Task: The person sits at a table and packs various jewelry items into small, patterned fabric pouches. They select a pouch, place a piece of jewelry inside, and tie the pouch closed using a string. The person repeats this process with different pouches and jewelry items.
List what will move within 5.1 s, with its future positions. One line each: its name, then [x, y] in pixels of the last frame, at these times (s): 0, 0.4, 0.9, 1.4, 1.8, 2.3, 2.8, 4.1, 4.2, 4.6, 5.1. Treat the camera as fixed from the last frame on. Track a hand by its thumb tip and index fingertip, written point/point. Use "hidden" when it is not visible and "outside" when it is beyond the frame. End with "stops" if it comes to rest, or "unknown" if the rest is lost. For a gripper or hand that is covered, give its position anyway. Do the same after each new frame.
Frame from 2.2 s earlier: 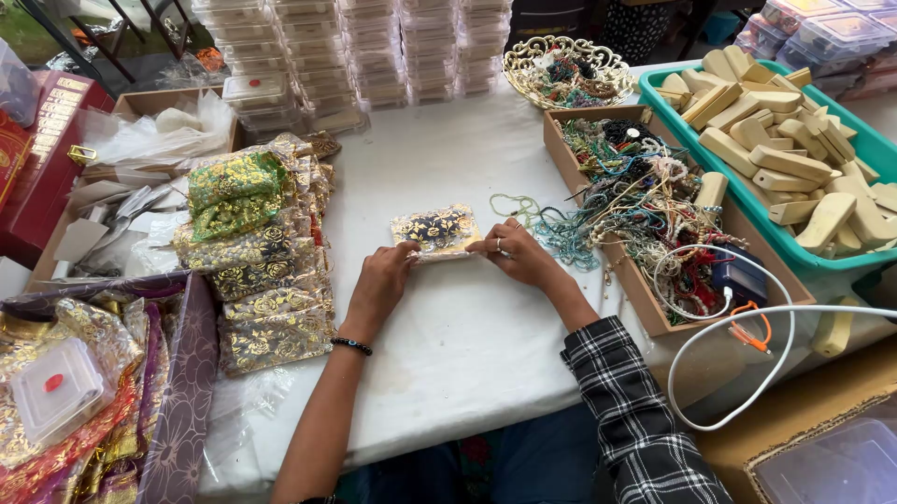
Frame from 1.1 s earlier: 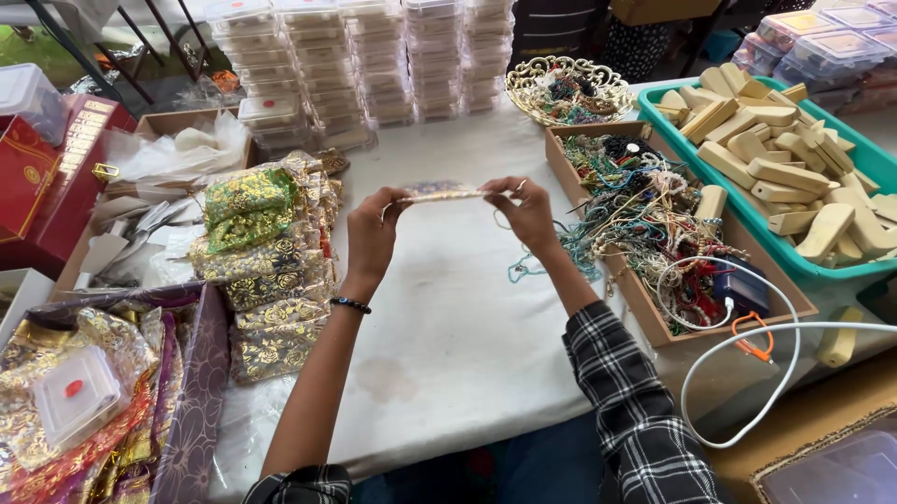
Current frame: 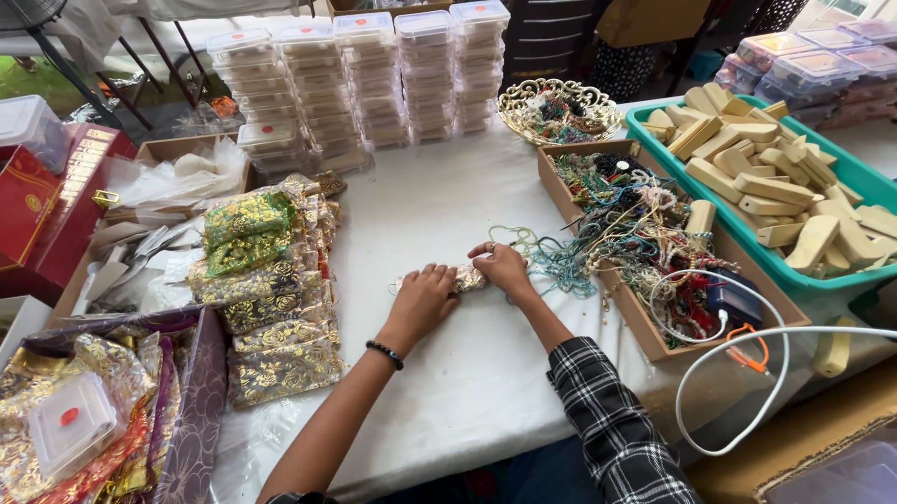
white and gold patterned pouch: [451, 280] [445, 281] [447, 298] [446, 280] [457, 274] [438, 274] [434, 278] [276, 316] stops
white and gold patterned pouch: [84, 367] [84, 367] [84, 367] [84, 367] [84, 367] [84, 367] [84, 367] [36, 413] [26, 410] outside outside
left hand: [456, 300]/[449, 272] [442, 277]/[443, 276] [435, 296]/[439, 294] [417, 285]/[422, 285] [425, 283]/[441, 289] [421, 288]/[418, 286] [398, 285]/[387, 267] [124, 322]/[79, 357] [106, 338]/[57, 358] [66, 344]/[30, 370] outside
right hand: [476, 264]/[471, 258] [457, 284]/[459, 260] [464, 267]/[467, 268] [475, 253]/[478, 258] [485, 238]/[484, 241] [469, 254]/[469, 257] [448, 271]/[450, 270] [341, 287]/[334, 291] [338, 288]/[330, 292] [327, 298]/[321, 300] [332, 295]/[330, 285]

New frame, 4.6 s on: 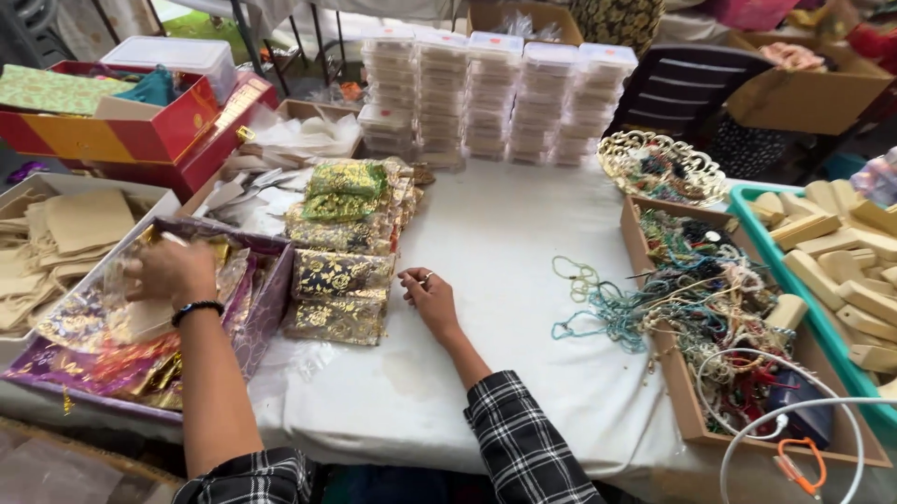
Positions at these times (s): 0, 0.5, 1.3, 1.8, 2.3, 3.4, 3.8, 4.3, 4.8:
white and gold patterned pouch: [140, 280] [163, 188] [481, 269] [488, 267] [525, 282] [495, 277] [483, 272] [478, 269] [475, 269]
black bead bracelet: hidden hidden hidden hidden hidden [715, 172] [547, 311] stops
pale pink bead strand: hidden hidden hidden hidden hidden [778, 262] [744, 261] [783, 190] [575, 271]
left hand: [198, 246]/[169, 257] [161, 204]/[156, 205] [477, 270]/[464, 259] [462, 260]/[460, 253] [506, 302]/[521, 295] [480, 284]/[496, 262] [528, 303]/[515, 301] [530, 295]/[513, 301] [531, 314]/[513, 307]
right hand: [406, 276]/[400, 276] [412, 274]/[412, 266] [496, 263]/[491, 263] [520, 271]/[554, 241] [567, 257]/[561, 250] [732, 175]/[749, 163] [747, 254]/[767, 262] [825, 130]/[815, 151] [619, 220]/[603, 233]

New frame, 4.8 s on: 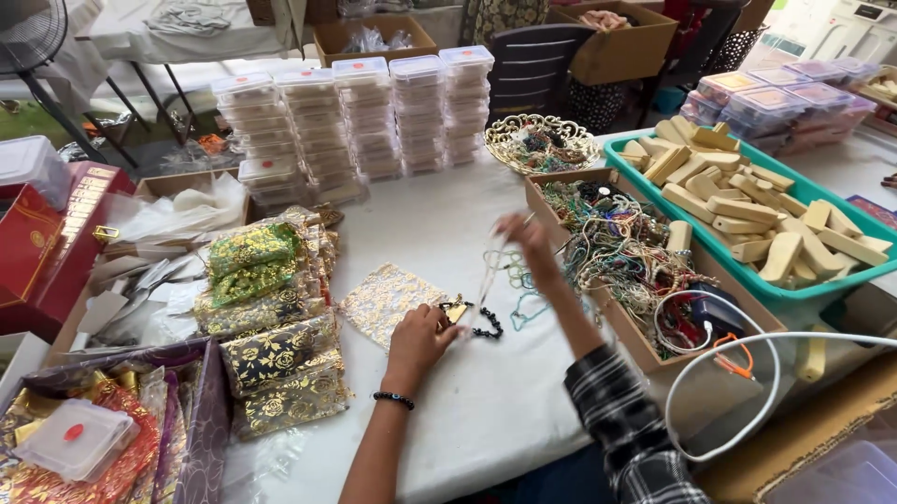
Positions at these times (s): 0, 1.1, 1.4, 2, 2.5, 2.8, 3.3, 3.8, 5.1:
white and gold patterned pouch: [392, 304] [400, 306] [403, 321] [401, 320] [400, 318] [401, 319] [399, 322] [412, 314] [456, 284]
black bead bracelet: [474, 321] [467, 293] [499, 289] [478, 307] [466, 303] [462, 310] [448, 318] hidden hidden
pale pink bead strand: [488, 276] [492, 275] [492, 275] [457, 305] [447, 313] [446, 318] hidden hidden hidden
left hand: [460, 330]/[441, 329] [437, 311]/[433, 313] [444, 322]/[439, 308] [450, 325]/[449, 327] [439, 317]/[439, 300] [434, 318]/[437, 299] [435, 315]/[441, 298] [466, 347]/[420, 285] [458, 314]/[449, 295]
right hand: [511, 217]/[501, 232] [471, 308]/[471, 292] [497, 267]/[492, 268] [462, 284]/[458, 294] [456, 310]/[448, 301] [454, 305]/[447, 294] [469, 310]/[461, 314] [475, 302]/[449, 295] [472, 277]/[468, 271]

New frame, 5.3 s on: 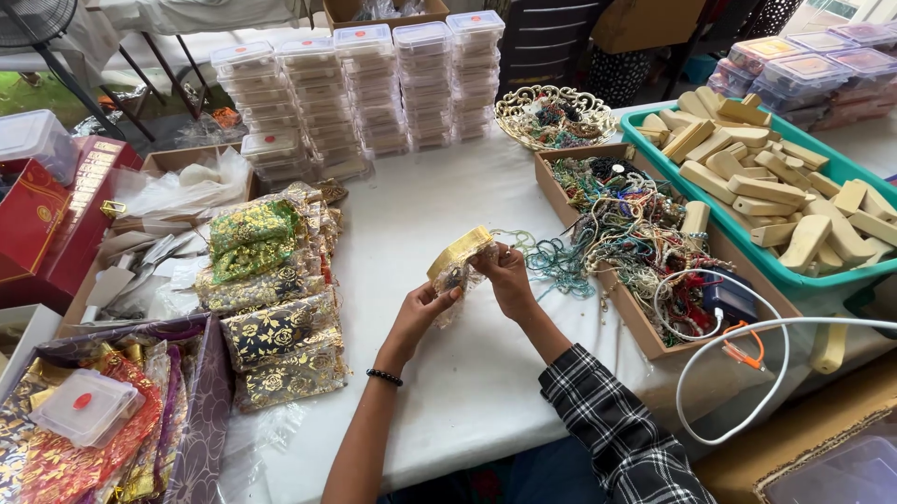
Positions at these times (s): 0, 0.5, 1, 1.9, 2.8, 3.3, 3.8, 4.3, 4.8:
white and gold patterned pouch: [458, 265] [453, 287] [448, 285] [486, 274] [420, 222] [425, 255] [423, 254] [422, 254] [441, 296]
left hand: [458, 293]/[458, 288] [424, 276]/[426, 257] [415, 272]/[424, 267] [451, 297]/[442, 294] [396, 239]/[400, 232] [401, 282]/[386, 270] [417, 291]/[408, 272] [402, 281]/[401, 278] [412, 278]/[393, 257]
right hand: [472, 258]/[471, 254] [479, 257]/[480, 256] [475, 263]/[473, 261] [547, 247]/[546, 242] [450, 239]/[445, 231] [456, 269]/[460, 239] [454, 266]/[456, 255] [462, 267]/[461, 262] [463, 277]/[460, 270]

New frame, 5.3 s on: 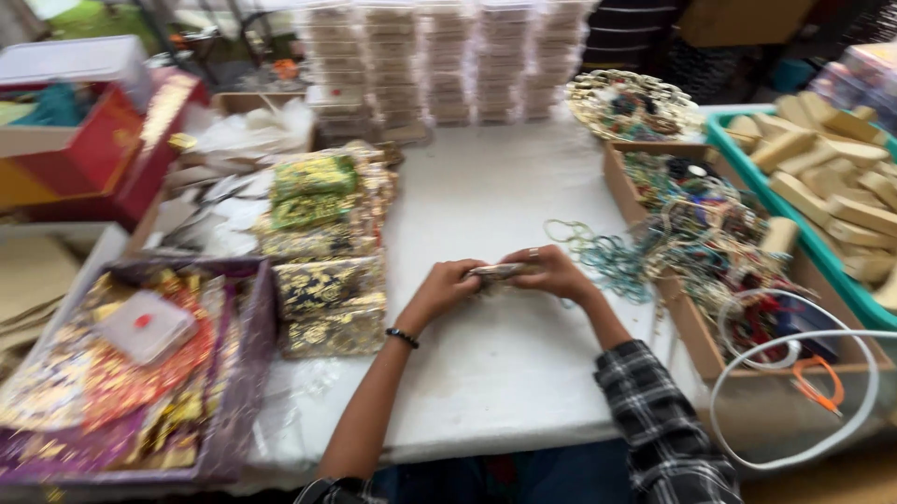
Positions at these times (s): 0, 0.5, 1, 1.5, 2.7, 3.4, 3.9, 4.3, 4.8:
white and gold patterned pouch: [498, 272] [335, 238] [310, 270] stops
red and gold patterned pouch: [151, 371] [151, 371] [151, 371] [142, 338] [460, 278] [466, 271] [438, 274] stops
green stone necklace: hidden hidden hidden hidden hidden [644, 173] [498, 255] [462, 257] [469, 256]
left hand: [474, 280]/[482, 267] [444, 240]/[490, 250] [445, 247]/[479, 249] [452, 246]/[482, 251] [454, 284]/[418, 231] [480, 300]/[473, 299] [487, 277]/[485, 262] [446, 263]/[465, 266] [454, 260]/[466, 259]
right hand: [514, 283]/[502, 263] [380, 219]/[370, 204] [227, 329]/[204, 325] [147, 301]/[147, 295] [481, 230]/[490, 219] [651, 173]/[657, 160] [517, 238]/[513, 246] [481, 286]/[476, 274] [548, 232]/[564, 210]

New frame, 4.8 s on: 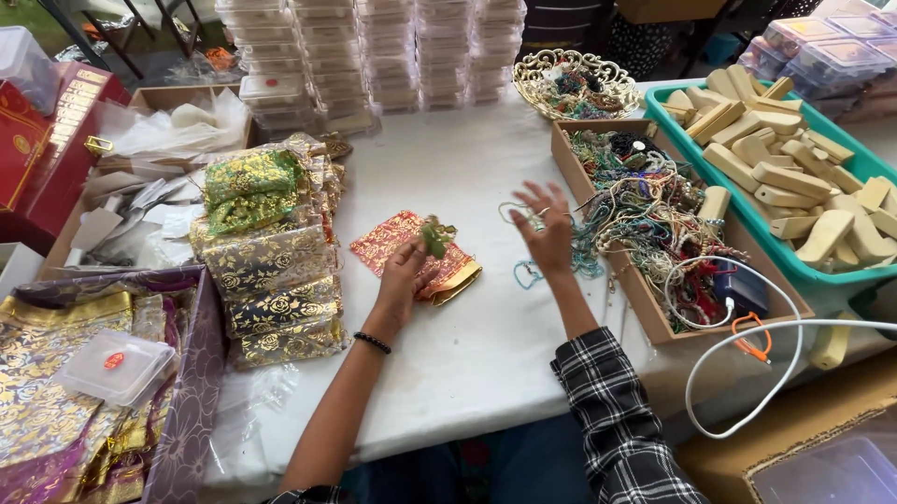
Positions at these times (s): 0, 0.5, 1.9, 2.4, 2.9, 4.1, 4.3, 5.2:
green stone necklace: [435, 237] [453, 249] [471, 248] [442, 238] [435, 229] [406, 244] [412, 245] [413, 243]
left hand: [420, 242]/[432, 240] [444, 257]/[424, 228] [439, 251]/[448, 245] [437, 247]/[444, 236] [424, 240]/[424, 232] [379, 254]/[374, 242] [376, 256]/[377, 245] [393, 278]/[382, 278]
right hand: [512, 207]/[526, 183] [462, 245]/[459, 241] [481, 223]/[469, 237] [455, 264]/[444, 244] [473, 237]/[462, 234] [456, 246]/[454, 236] [465, 237]/[464, 231] [472, 234]/[472, 234]

